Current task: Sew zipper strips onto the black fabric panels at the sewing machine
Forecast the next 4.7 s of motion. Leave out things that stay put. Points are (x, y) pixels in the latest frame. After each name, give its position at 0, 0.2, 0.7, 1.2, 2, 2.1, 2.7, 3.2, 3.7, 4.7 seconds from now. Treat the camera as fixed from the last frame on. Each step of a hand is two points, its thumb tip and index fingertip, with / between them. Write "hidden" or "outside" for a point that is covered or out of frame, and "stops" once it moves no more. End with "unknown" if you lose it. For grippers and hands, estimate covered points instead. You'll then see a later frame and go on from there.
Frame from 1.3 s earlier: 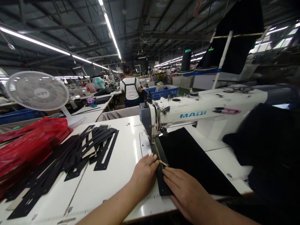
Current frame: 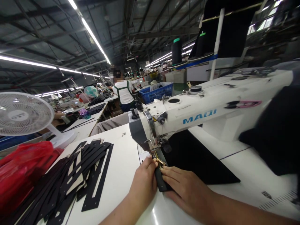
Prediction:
black fabric panel with gold zipper and trim: (190, 159) (194, 157) (191, 155) (190, 154) (187, 152) (188, 151) (182, 154) (187, 152) (182, 144) (181, 144)
left hand: (154, 171)/(162, 166) (153, 177)/(163, 174) (154, 181)/(163, 176) (153, 181)/(162, 177) (152, 176)/(161, 168) (150, 171)/(157, 165) (158, 181)/(164, 185) (157, 180)/(164, 179) (154, 164)/(158, 165) (153, 162)/(156, 164)
right hand: (166, 185)/(160, 182) (163, 165)/(162, 164) (160, 156)/(162, 158) (158, 147)/(160, 150) (171, 172)/(157, 164) (171, 171)/(158, 164) (204, 146)/(204, 146) (172, 178)/(160, 172) (166, 162)/(157, 160) (166, 158)/(156, 159)

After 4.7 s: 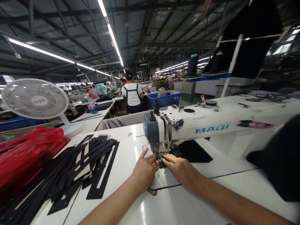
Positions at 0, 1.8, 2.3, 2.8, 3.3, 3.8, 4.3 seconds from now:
black fabric panel with gold zipper and trim: (187, 152) hidden (199, 182) (206, 191) (208, 215) (200, 203) (199, 194)

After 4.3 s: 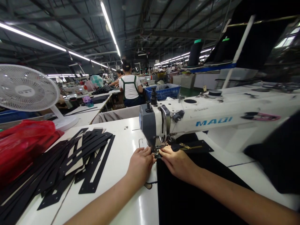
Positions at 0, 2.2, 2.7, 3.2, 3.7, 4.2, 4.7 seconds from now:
black slotted trim strip: (98, 163) hidden hidden (121, 206) stops
right hand: (163, 156)/(157, 156) outside unknown

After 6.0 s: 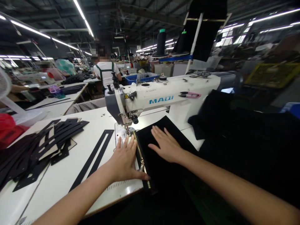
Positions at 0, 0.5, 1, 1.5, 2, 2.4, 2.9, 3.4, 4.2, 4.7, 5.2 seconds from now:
black fabric panel with gold zipper: (166, 156) (163, 153) (163, 150) (161, 152) (159, 154) (158, 154) (159, 150) (163, 145) (167, 145) (157, 142) (152, 138)
black slotted trim strip: (94, 159) (94, 159) (91, 173) (104, 188) (110, 177) (135, 162) (136, 159) (138, 154) (140, 152) (134, 152) (131, 148)
left hand: (150, 179)/(140, 139) (151, 183)/(140, 139) (96, 206)/(97, 169) (99, 208)/(105, 176) (101, 161)/(111, 149) (128, 148)/(136, 144) (127, 149)/(135, 144) (129, 150)/(133, 146) (130, 150)/(134, 144) (127, 143)/(133, 138) (128, 142)/(134, 138)
right hand: (149, 146)/(152, 131) (152, 170)/(150, 149) (136, 147)/(131, 138) (146, 156)/(138, 168) (140, 152)/(135, 141) (143, 151)/(133, 142) (143, 151)/(133, 141) (137, 149)/(130, 138) (137, 148)/(132, 137) stops

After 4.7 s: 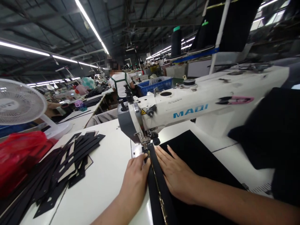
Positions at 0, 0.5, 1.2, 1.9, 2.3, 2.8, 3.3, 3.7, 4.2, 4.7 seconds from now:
black fabric panel with gold zipper: (190, 175) (184, 168) (188, 174) (190, 172) (194, 179) (195, 176) (187, 160) (181, 152) stops
black slotted trim strip: (157, 187) (156, 180) (157, 188) (155, 185) (154, 182) (153, 180) (151, 164) (149, 157) (146, 157) (147, 156)
left hand: (145, 168)/(153, 160) (147, 166)/(153, 160) (147, 167)/(153, 162) (146, 176)/(154, 166) (145, 180)/(154, 170) (148, 188)/(157, 181) (146, 170)/(152, 164) (144, 159)/(149, 158) (139, 168)/(147, 162) (136, 171)/(140, 174)
right hand: (159, 171)/(149, 156) (159, 172)/(148, 158) (159, 171)/(149, 156) (163, 209)/(152, 186) outside outside (162, 195)/(155, 196) (155, 179)/(150, 181) (151, 167)/(152, 165) (153, 155)/(152, 162)

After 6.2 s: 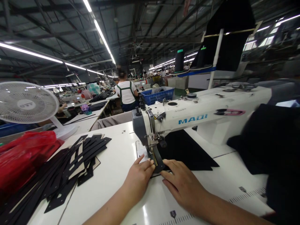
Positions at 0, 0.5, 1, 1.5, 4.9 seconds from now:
black fabric panel with gold zipper: (184, 152) (180, 149) (178, 146) (176, 143) (185, 172)
black slotted trim strip: (157, 157) (154, 155) (153, 153) (152, 152) (176, 153)
left hand: (152, 170)/(158, 167) (152, 167)/(156, 165) (152, 161)/(154, 160) (150, 157)/(152, 158) (179, 196)/(197, 191)
right hand: (166, 178)/(159, 174) (165, 175)/(158, 170) (162, 160)/(154, 157) (158, 153)/(152, 155) unknown

